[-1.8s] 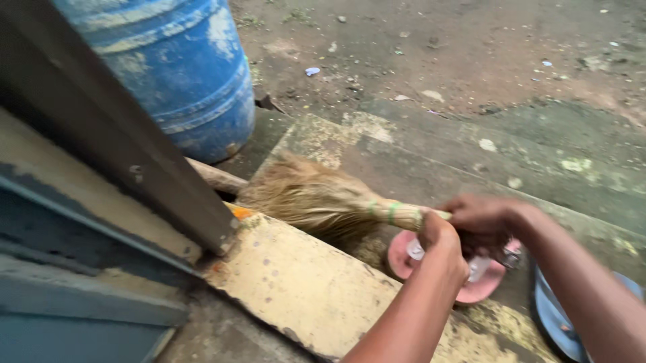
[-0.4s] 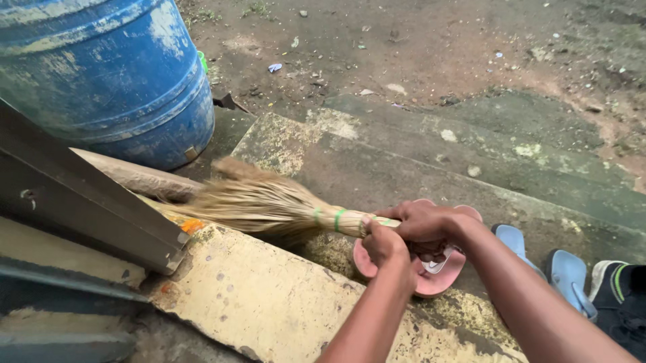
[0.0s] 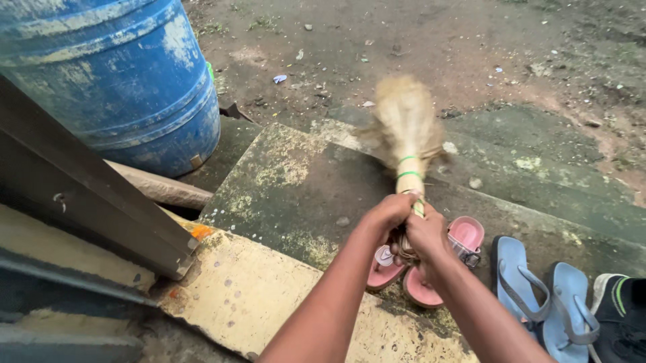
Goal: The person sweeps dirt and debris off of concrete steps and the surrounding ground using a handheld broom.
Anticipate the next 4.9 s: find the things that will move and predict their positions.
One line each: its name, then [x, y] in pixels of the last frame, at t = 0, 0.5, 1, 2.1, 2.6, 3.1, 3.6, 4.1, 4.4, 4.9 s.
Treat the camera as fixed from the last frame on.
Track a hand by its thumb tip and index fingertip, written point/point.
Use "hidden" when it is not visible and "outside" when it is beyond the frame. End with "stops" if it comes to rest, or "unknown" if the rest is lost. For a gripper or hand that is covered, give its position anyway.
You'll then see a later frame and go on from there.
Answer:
straw hand broom with green bands: [408, 151] [312, 160] [375, 204] [461, 190] [492, 159] [387, 148] [422, 168] [367, 152] [515, 181] [322, 124]
left hand: [414, 193]/[415, 210] [339, 194]/[349, 209] [366, 237]/[372, 252] [426, 179]/[415, 187] [454, 128]/[439, 137] [423, 162]/[429, 185] [431, 189]/[431, 199] [399, 183]/[393, 187] [465, 207]/[469, 215] [363, 170]/[347, 170]
right hand: [406, 209]/[400, 207] [342, 212]/[334, 205] [353, 247]/[356, 239] [465, 208]/[466, 214] [490, 184]/[489, 192] [417, 172]/[412, 181] [421, 185]/[412, 191] [401, 174]/[392, 184] [460, 196]/[462, 200] [373, 152]/[362, 147]

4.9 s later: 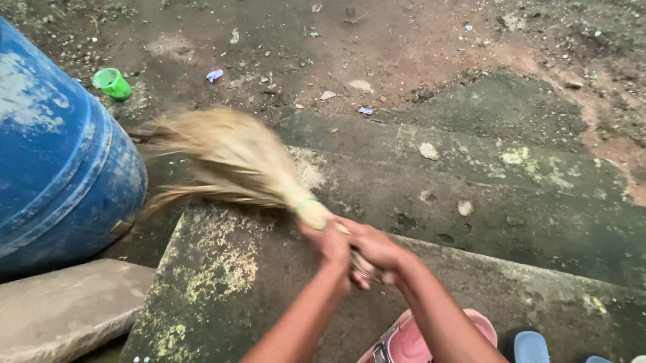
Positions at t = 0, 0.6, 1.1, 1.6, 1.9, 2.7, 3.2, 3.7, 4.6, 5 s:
straw hand broom with green bands: [273, 179] [405, 211] [417, 220] [365, 200] [313, 185] [277, 187] [479, 238] [259, 183] [246, 204] [374, 184]
left hand: [336, 227]/[316, 224] [404, 240]/[410, 261] [442, 256]/[440, 267] [375, 234]/[380, 246] [365, 224]/[358, 228] [324, 230]/[329, 238] [448, 263]/[449, 282] [312, 221]/[317, 229] [310, 264]/[314, 261] [389, 248]/[401, 262]
right hand: [341, 232]/[327, 216] [401, 249]/[387, 257] [427, 258]/[415, 262] [377, 247]/[367, 245] [370, 236]/[355, 226] [336, 241]/[323, 226] [442, 269]/[429, 271] [324, 237]/[314, 219] [325, 291]/[313, 256] [393, 273]/[391, 255]

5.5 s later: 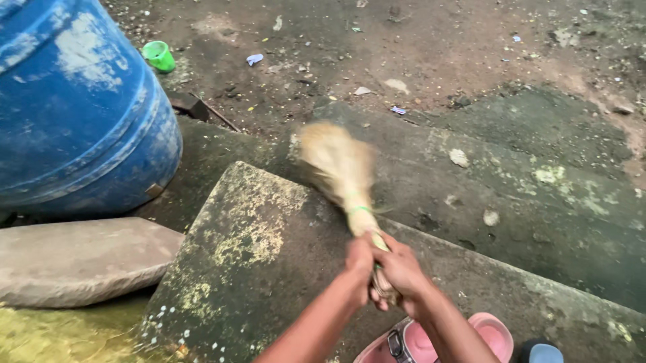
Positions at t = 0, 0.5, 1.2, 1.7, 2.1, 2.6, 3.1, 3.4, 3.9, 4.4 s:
straw hand broom with green bands: [349, 192] [427, 215] [409, 196] [440, 214] [494, 234] [389, 196] [498, 243] [560, 255] [447, 218] [637, 271]
left hand: [368, 231]/[384, 244] [458, 254]/[464, 271] [431, 227]/[447, 252] [454, 247]/[469, 267] [541, 288]/[548, 310] [388, 226]/[398, 237] [512, 280]/[511, 281] [525, 280]/[521, 296] [482, 263]/[487, 277] [560, 285]/[550, 295]
right hand: [372, 246]/[365, 234] [459, 264]/[452, 282] [422, 225]/[418, 248] [457, 247]/[450, 265] [546, 292]/[531, 306] [387, 231]/[385, 224] [507, 277]/[490, 285] [528, 285]/[513, 285] [489, 271]/[477, 282] [588, 307]/[586, 307]

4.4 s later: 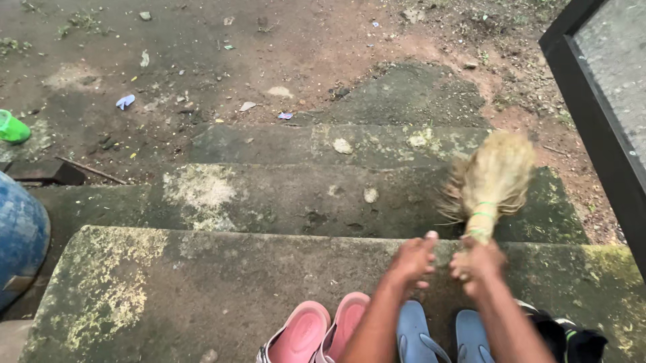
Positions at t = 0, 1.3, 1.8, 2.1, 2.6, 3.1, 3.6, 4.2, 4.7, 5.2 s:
straw hand broom with green bands: [488, 199] [450, 210] [327, 157] [313, 191] [277, 193] [277, 196] [228, 198] [259, 192] [395, 194] [280, 189]
left hand: [434, 235]/[433, 245] [404, 239]/[402, 248] [358, 216]/[345, 216] [322, 225]/[334, 231] [325, 213]/[318, 217] [297, 230]/[301, 228] [278, 220]/[280, 220] [294, 229]/[298, 235] [394, 226]/[394, 235] [318, 224]/[307, 231]
right hand: [464, 241]/[464, 241] [445, 259]/[442, 249] [355, 230]/[346, 214] [322, 235]/[314, 231] [330, 224]/[319, 219] [282, 239]/[276, 242] [267, 229]/[255, 229] [294, 233]/[286, 234] [386, 234]/[376, 236] [326, 240]/[312, 230]

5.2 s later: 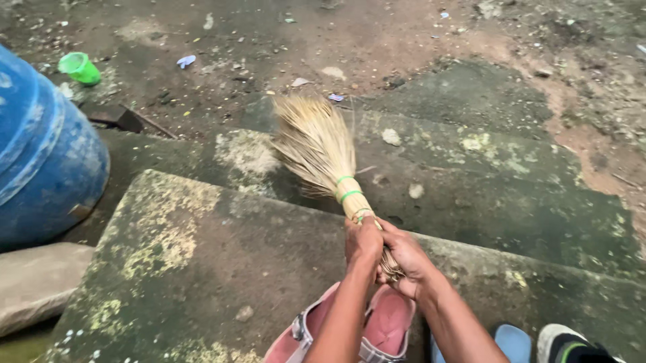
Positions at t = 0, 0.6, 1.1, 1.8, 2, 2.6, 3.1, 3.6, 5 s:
straw hand broom with green bands: [336, 173] [519, 225] [330, 185] [499, 210] [381, 193] [429, 167] [279, 144] [382, 168] [337, 130]
left hand: [367, 213]/[354, 219] [485, 250]/[480, 262] [364, 226]/[369, 237] [469, 233]/[478, 248] [368, 233]/[384, 249] [438, 226]/[444, 237] [316, 185]/[330, 198] [391, 214]/[399, 223] [360, 185]/[370, 196]
right hand: [374, 230]/[362, 218] [479, 251]/[468, 250] [372, 234]/[362, 228] [473, 232]/[462, 237] [371, 237]/[372, 225] [429, 237]/[427, 224] [313, 201]/[308, 184] [379, 217]/[373, 215] [355, 197]/[351, 181]

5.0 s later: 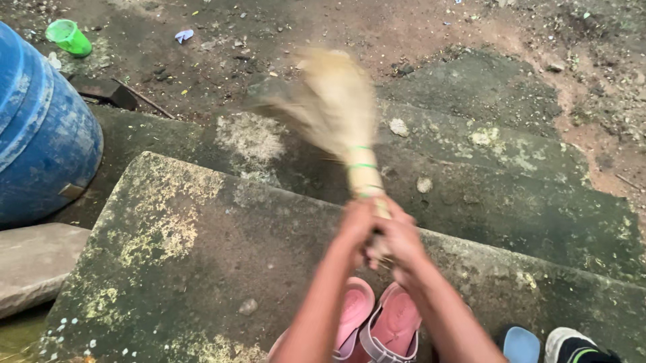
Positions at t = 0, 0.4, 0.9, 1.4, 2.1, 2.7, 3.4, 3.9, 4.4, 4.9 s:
straw hand broom with green bands: [352, 139] [418, 188] [333, 186] [454, 214] [427, 186] [232, 132] [475, 182] [317, 167] [485, 200] [461, 224]
left hand: [371, 199]/[380, 211] [408, 230]/[414, 237] [373, 221]/[381, 230] [425, 260]/[429, 258] [431, 238]/[430, 238] [262, 159]/[281, 167] [437, 220]/[437, 228] [356, 210]/[372, 224] [494, 241]/[493, 260] [470, 252]/[475, 269]
right hand: [371, 217]/[366, 197] [406, 234]/[400, 231] [383, 236]/[376, 241] [415, 248]/[408, 249] [412, 234]/[411, 231] [264, 170]/[257, 169] [433, 212]/[429, 214] [356, 230]/[345, 215] [480, 241]/[477, 248] [469, 260]/[462, 265]

